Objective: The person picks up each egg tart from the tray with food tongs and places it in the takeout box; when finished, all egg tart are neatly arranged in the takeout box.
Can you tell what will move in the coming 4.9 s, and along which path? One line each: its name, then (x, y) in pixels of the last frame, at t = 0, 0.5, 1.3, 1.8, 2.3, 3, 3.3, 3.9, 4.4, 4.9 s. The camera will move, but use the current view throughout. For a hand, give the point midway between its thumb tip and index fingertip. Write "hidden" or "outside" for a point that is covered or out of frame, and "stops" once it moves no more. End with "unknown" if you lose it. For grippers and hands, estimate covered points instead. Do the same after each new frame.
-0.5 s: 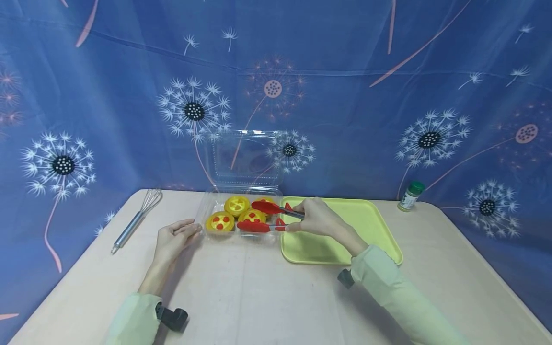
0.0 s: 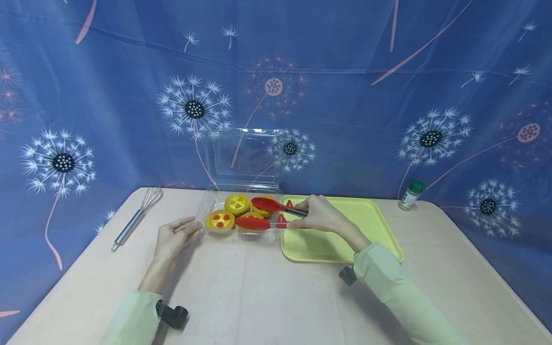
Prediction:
red food tongs: (291, 218) (297, 219) (372, 228) (433, 246) (459, 255) (451, 263) (450, 264) (444, 264) stops
left hand: (197, 223) (197, 223) (197, 224) (196, 224) (197, 224) (197, 224) (197, 224) (195, 215) (204, 183) (215, 183)
right hand: (294, 224) (300, 225) (381, 230) (447, 247) (472, 260) (457, 272) (454, 274) (405, 235) (300, 200) (280, 187)

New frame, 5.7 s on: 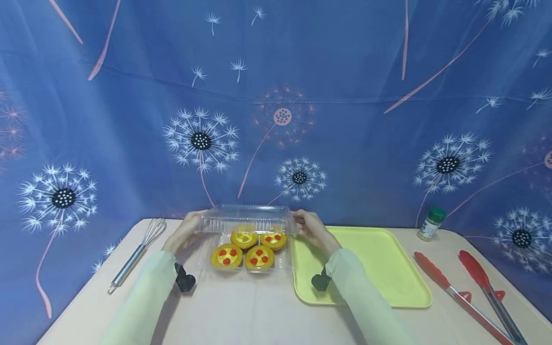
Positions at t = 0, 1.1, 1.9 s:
left hand: (219, 215) (210, 233) (206, 258)
right hand: (295, 215) (298, 237) (296, 259)

